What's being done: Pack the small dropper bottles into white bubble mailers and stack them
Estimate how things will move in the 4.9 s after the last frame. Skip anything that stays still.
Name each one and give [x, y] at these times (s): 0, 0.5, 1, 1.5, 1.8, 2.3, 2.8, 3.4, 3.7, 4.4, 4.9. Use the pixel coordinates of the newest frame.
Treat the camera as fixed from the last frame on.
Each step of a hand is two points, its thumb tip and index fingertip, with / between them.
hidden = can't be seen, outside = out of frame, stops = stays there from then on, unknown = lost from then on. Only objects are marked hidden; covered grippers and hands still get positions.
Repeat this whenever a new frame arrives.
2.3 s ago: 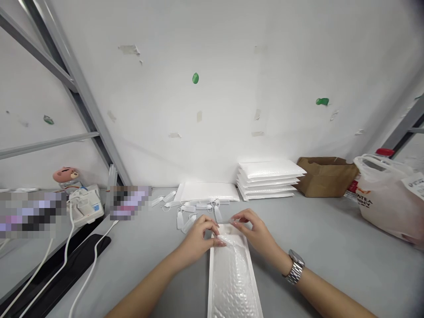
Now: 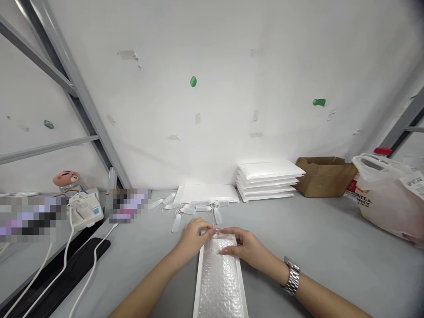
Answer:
white bubble mailer: [220, 279] [220, 278] [225, 277] [222, 272] [222, 272] [219, 274] [219, 278] [220, 278] [224, 278] [226, 271] [227, 270]
small clear dropper bottle: [176, 223] [176, 223] [176, 223] [177, 216] [181, 213] [201, 209] [212, 218] [210, 223] hidden hidden hidden
left hand: [216, 227]/[216, 232] [217, 229]/[219, 222] [221, 234]/[221, 236] [176, 219]/[174, 214] [179, 217]/[178, 210] [205, 213]/[201, 200] [216, 226]/[215, 211] [209, 219]/[211, 226] [216, 228]/[216, 244] [218, 227]/[216, 214] [217, 229]/[213, 217]
right hand: [221, 251]/[219, 233] [222, 246]/[221, 230] [223, 242]/[223, 225] [226, 237]/[226, 221] [227, 235]/[227, 220] [222, 246]/[221, 224] [219, 253]/[218, 227] [220, 251]/[219, 229] [221, 249]/[220, 227] [227, 234]/[227, 214] [231, 227]/[224, 224]

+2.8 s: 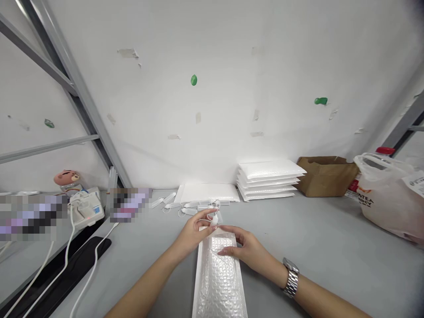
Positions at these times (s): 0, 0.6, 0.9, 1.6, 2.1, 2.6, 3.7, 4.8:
white bubble mailer: [219, 277] [220, 278] [224, 278] [227, 270] [228, 269] [232, 271] [220, 275] [273, 164]
left hand: [217, 225]/[216, 211] [209, 218]/[212, 225] [217, 227]/[216, 244] [218, 226]/[216, 213] [218, 229]/[213, 216] [224, 237]/[225, 239] [218, 226]/[206, 237] [213, 217]/[214, 224]
right hand: [220, 252]/[219, 227] [220, 250]/[219, 228] [222, 248]/[221, 226] [228, 233]/[227, 213] [232, 226]/[225, 223] [231, 227]/[224, 225] [234, 241]/[222, 235] [258, 173]/[245, 167]

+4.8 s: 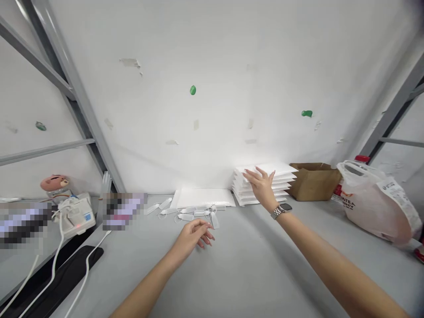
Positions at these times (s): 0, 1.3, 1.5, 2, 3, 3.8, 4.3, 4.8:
white bubble mailer: [203, 196] [202, 196] [201, 193] [201, 176] [206, 258] [220, 266] [222, 274] [222, 276]
left hand: [210, 222]/[211, 229] [192, 218]/[188, 207] [196, 222]/[192, 209] [192, 208]/[183, 197] unknown
right hand: [252, 179]/[241, 173] [223, 200]/[216, 196] [224, 195]/[219, 193] [227, 197]/[228, 203] [244, 220]/[242, 216] [232, 235]/[226, 236] [228, 247]/[222, 249] [228, 250]/[222, 251]

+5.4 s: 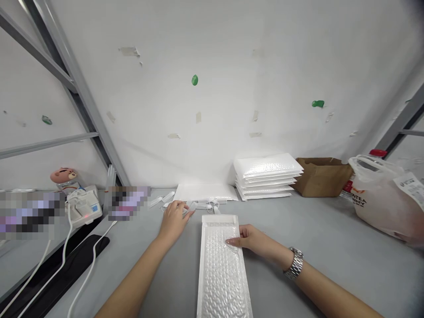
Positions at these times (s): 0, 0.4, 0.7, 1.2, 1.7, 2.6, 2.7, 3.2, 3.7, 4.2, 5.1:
white bubble mailer: [222, 269] [228, 266] [230, 266] [233, 271] [234, 273] [229, 272] [229, 272] [247, 272] [246, 266] [241, 268] [237, 266]
small clear dropper bottle: [189, 213] [196, 215] [190, 207] [209, 228] [214, 235] [214, 221] [214, 222] hidden hidden hidden hidden
small clear dropper bottle: hidden hidden hidden [186, 207] [186, 207] [186, 207] [186, 207] [186, 207] [186, 207] [194, 211] [210, 218]
left hand: [192, 211]/[189, 210] [196, 217]/[194, 215] [194, 208]/[191, 209] [207, 224]/[215, 221] [213, 235]/[220, 232] [213, 216]/[214, 217] [213, 217]/[213, 217] [217, 224]/[216, 227] [220, 228]/[216, 217] [201, 211]/[202, 212] [207, 219]/[208, 218]
right hand: [230, 241]/[222, 241] [230, 232]/[230, 210] [232, 230]/[230, 219] [230, 242]/[229, 233] [228, 247]/[229, 237] [226, 240]/[229, 223] [225, 239]/[229, 221] [229, 229]/[232, 214] [233, 221]/[237, 209] [232, 223]/[237, 211] [231, 226]/[235, 212]

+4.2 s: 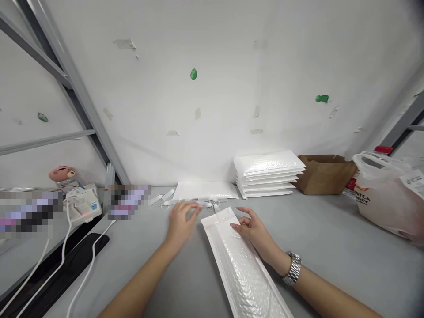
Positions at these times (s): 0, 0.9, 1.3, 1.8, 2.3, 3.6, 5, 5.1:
small clear dropper bottle: [193, 209] [209, 216] [208, 226] hidden hidden hidden hidden hidden
small clear dropper bottle: [170, 202] [170, 202] [170, 202] [170, 202] [170, 202] [180, 206] [215, 218] [216, 219]
left hand: [201, 209]/[202, 210] [207, 217]/[208, 216] [211, 224]/[215, 228] [216, 223]/[212, 219] [227, 241]/[223, 223] [181, 207]/[177, 207] [214, 220]/[220, 209] [214, 219]/[221, 210]
right hand: [233, 222]/[237, 209] [231, 225]/[235, 210] [228, 233]/[229, 213] [231, 225]/[234, 209] [235, 220]/[239, 207] [234, 220]/[238, 207] [229, 228]/[231, 210] [230, 226]/[233, 208]

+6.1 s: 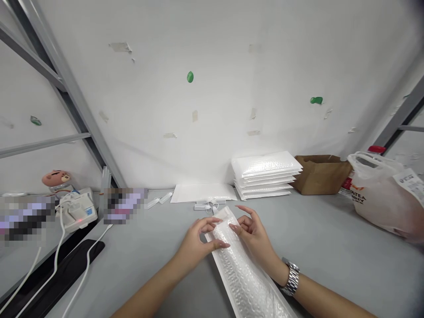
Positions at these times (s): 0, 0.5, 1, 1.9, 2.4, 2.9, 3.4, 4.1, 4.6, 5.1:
white bubble mailer: [243, 268] [226, 263] [227, 269] [218, 277] [212, 277] [218, 273] [225, 275] [227, 274] [240, 247] [269, 162]
left hand: [226, 240]/[219, 221] [217, 225]/[219, 219] [222, 238]/[221, 234] [208, 221]/[215, 224] [210, 224]/[211, 229] [215, 234]/[215, 218] [206, 231]/[215, 222] [218, 229]/[213, 236] [209, 214]/[211, 226] [210, 218]/[212, 225]
right hand: [234, 222]/[238, 207] [231, 225]/[233, 210] [230, 227]/[226, 226] [236, 234]/[222, 229] [234, 237]/[222, 235] [232, 227]/[227, 229] [233, 227]/[229, 226] [231, 228]/[231, 235] [258, 196]/[256, 204] [256, 161]/[249, 155]

